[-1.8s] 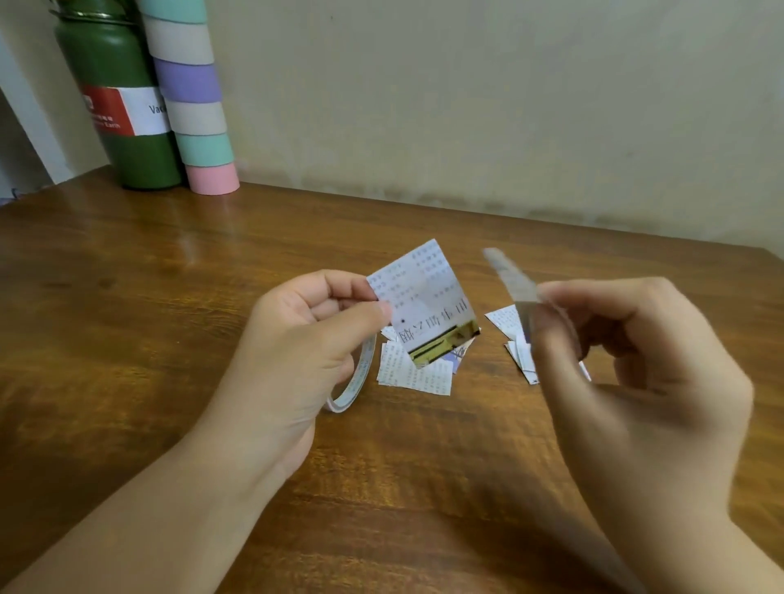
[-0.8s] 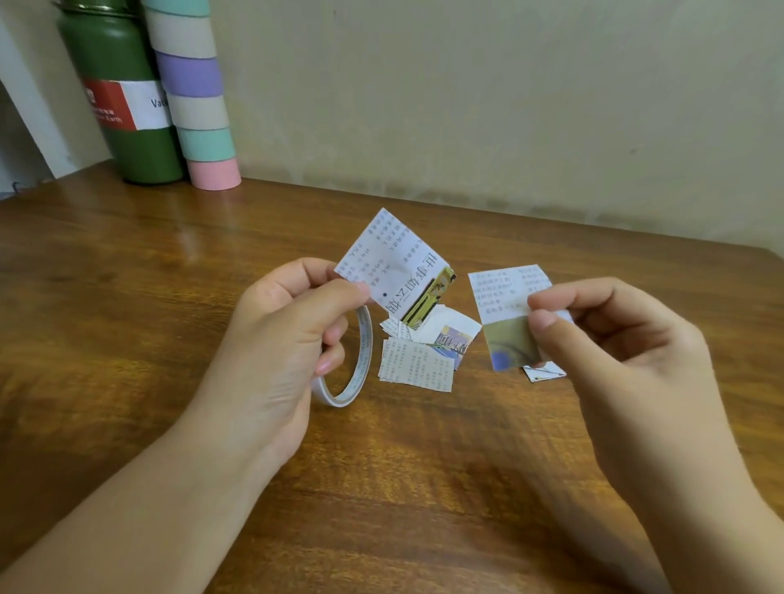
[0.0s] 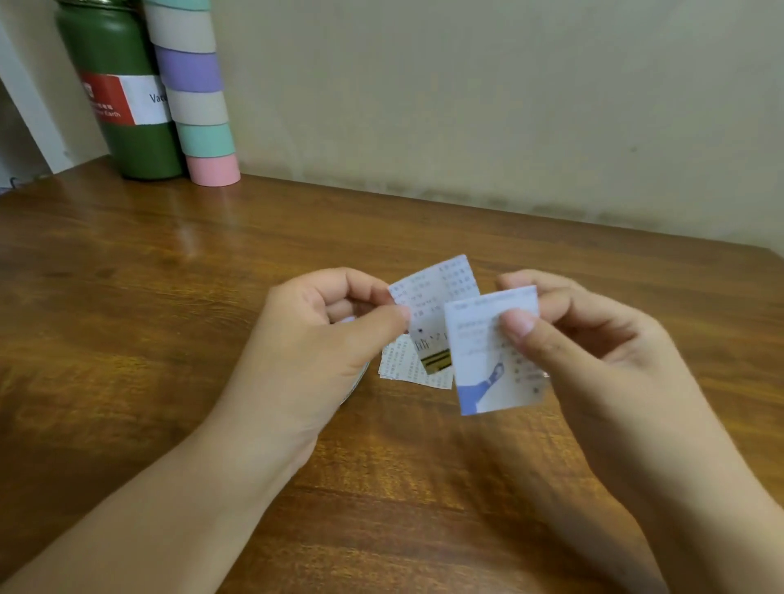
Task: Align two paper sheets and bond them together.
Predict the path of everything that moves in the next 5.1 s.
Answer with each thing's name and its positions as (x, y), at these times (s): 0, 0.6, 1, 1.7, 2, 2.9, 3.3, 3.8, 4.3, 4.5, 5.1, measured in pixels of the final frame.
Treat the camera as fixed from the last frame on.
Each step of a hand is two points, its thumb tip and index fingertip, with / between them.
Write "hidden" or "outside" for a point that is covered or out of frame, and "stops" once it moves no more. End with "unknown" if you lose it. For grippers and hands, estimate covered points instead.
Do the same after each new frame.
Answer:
printed paper sheet with blue hand drawing: (495, 350) (485, 356) (487, 356) (480, 361) (478, 348) (468, 370) (454, 316) (460, 327) (464, 330) (465, 331) (464, 340)
white tape roll: (356, 374) (373, 342) (371, 343) (372, 342) (367, 338) (381, 347) (351, 395) (371, 375) (361, 328) (361, 327) (373, 340)
left hand: (408, 312)/(403, 313) (448, 331)/(462, 338) (446, 331)/(457, 344) (452, 330)/(450, 339) (444, 319)/(442, 329) (475, 345)/(466, 352) (431, 303)/(434, 315) (430, 302)/(434, 308) (433, 307)/(434, 309) (433, 309)/(433, 310) (464, 337)/(457, 337)
right hand: (484, 332)/(515, 350) (484, 325)/(491, 361) (468, 318)/(492, 355) (473, 325)/(483, 351) (493, 314)/(500, 345) (460, 344)/(481, 361) (493, 321)/(498, 341) (490, 324)/(510, 341) (487, 322)/(520, 340) (504, 320)/(527, 340) (492, 320)/(523, 310)

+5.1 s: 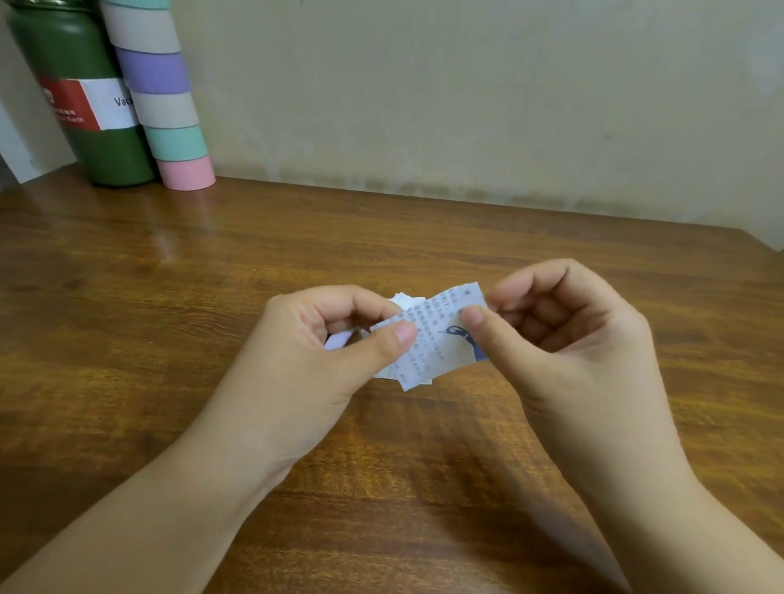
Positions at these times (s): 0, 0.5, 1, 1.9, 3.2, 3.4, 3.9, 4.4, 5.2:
printed paper sheet with gold stripe and purple-yellow back: hidden hidden hidden hidden (436, 336) (443, 340) (458, 451) (448, 461) (464, 449)
printed paper sheet with blue hand drawing: (432, 334) (410, 379) (412, 354) hidden hidden hidden hidden hidden hidden
white tape roll: (341, 339) (343, 344) (339, 357) (333, 380) hidden hidden (318, 341) (310, 346) (307, 345)
left hand: (432, 332)/(425, 332) (446, 337)/(436, 338) (406, 312)/(414, 330) (387, 303)/(381, 312) (417, 323)/(414, 349) (424, 324)/(408, 335) (445, 430)/(410, 398) (443, 426)/(405, 402) (439, 428)/(402, 402)
right hand: (460, 314)/(489, 301) (415, 346)/(422, 360) (434, 320)/(435, 349) (472, 295)/(441, 341) (434, 319)/(426, 344) (455, 310)/(473, 365) (429, 409)/(462, 403) (419, 433)/(443, 441) (453, 402)/(461, 389)

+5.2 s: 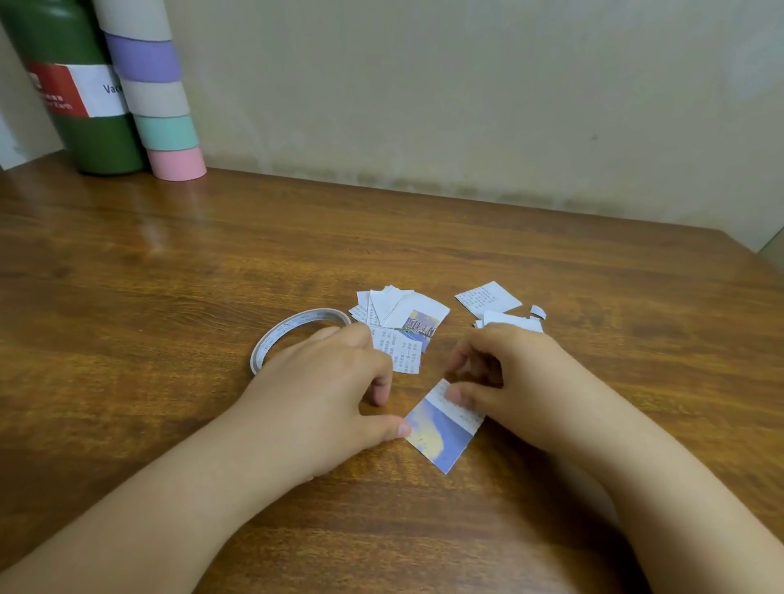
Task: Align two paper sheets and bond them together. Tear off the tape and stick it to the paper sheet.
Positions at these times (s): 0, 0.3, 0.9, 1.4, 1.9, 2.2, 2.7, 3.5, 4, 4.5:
printed paper sheet with gold stripe and purple-yellow back: (443, 425) (449, 433) (523, 336) (480, 349) stops
white tape roll: (296, 333) (295, 331) (260, 307) (257, 310) (317, 311) (364, 311) (421, 322) (392, 306) (387, 313) (373, 335)
text-covered paper sheet with blue corner: (398, 350) (398, 350) (398, 350) (380, 357) (386, 402) (402, 397) stops
left hand: (424, 415)/(389, 390) (425, 413)/(386, 385) (346, 339)/(359, 345) (340, 331)/(361, 341) (301, 309)/(360, 299) (366, 328)/(371, 301) (410, 336)/(424, 353) (412, 327)/(424, 348) (407, 324)/(411, 338) (408, 338)/(395, 352)
right hand: (439, 390)/(447, 378) (431, 448)/(443, 397) (514, 321)/(520, 299) (378, 375)/(376, 324) (407, 390)/(385, 374) (413, 334)/(406, 272) (449, 306)/(430, 272) (410, 323)/(432, 252) (412, 324)/(412, 322) (399, 344)/(400, 345)

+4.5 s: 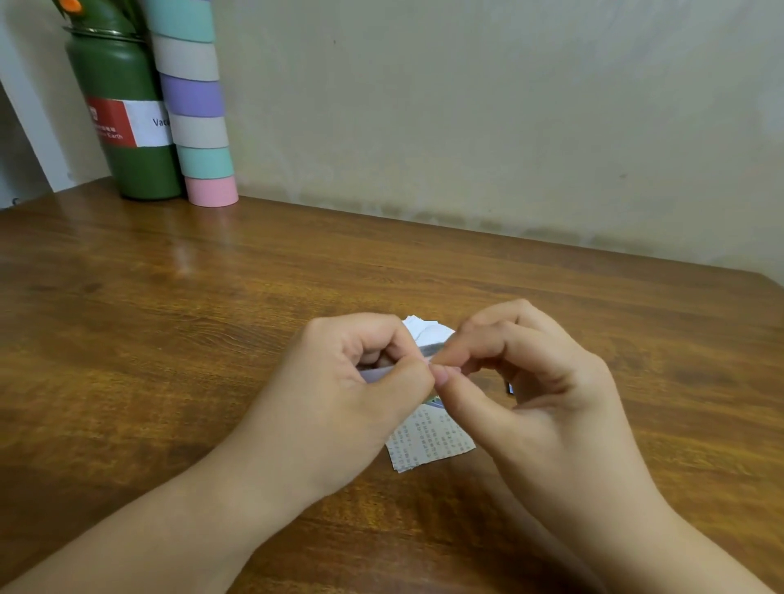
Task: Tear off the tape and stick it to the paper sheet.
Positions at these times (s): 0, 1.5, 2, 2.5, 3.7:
white tape roll: (402, 365) (397, 374) (384, 370) (389, 368) hidden
small white piece of tape: hidden (424, 299) (415, 309) (425, 318) hidden
left hand: (441, 370)/(423, 385) (406, 346)/(460, 326) (402, 347)/(427, 348) (410, 353)/(436, 360) unknown

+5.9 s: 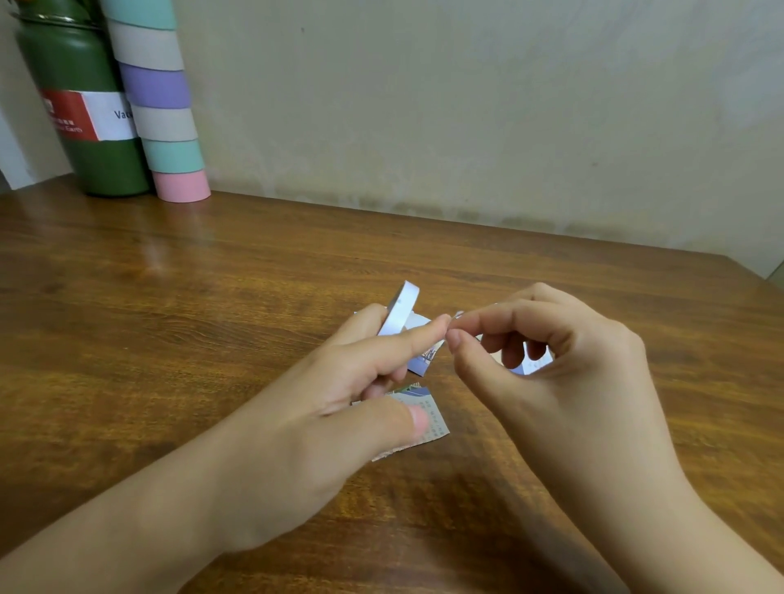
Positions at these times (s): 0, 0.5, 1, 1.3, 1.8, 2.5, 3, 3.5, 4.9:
right hand: (448, 339)/(445, 342) (446, 341)/(438, 345) (447, 334)/(443, 335) (453, 337)/(450, 343) (449, 336)/(444, 339) (458, 331)/(454, 333) (449, 336)/(446, 337) (452, 340)/(445, 345) (454, 326)/(450, 324)

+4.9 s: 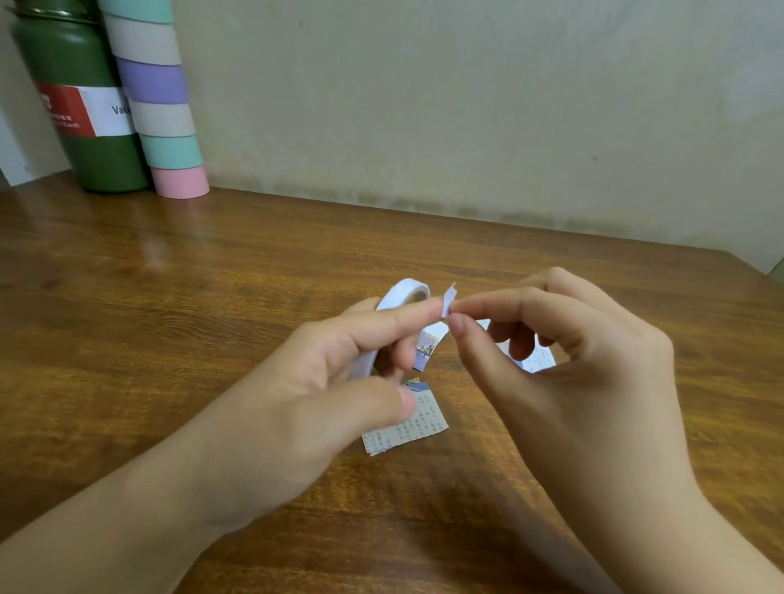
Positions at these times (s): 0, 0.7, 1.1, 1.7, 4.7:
small white piece of tape: (448, 300) (457, 316) (460, 314) (456, 311) (456, 305)
left hand: (411, 413)/(479, 299) (437, 437)/(484, 311) (425, 439)/(489, 298) (425, 432)/(486, 302) (424, 451)/(461, 331)
right hand: (452, 320)/(449, 318) (450, 333)/(447, 340) (458, 334)/(452, 336) (450, 333)/(442, 332) (463, 323)/(455, 338)

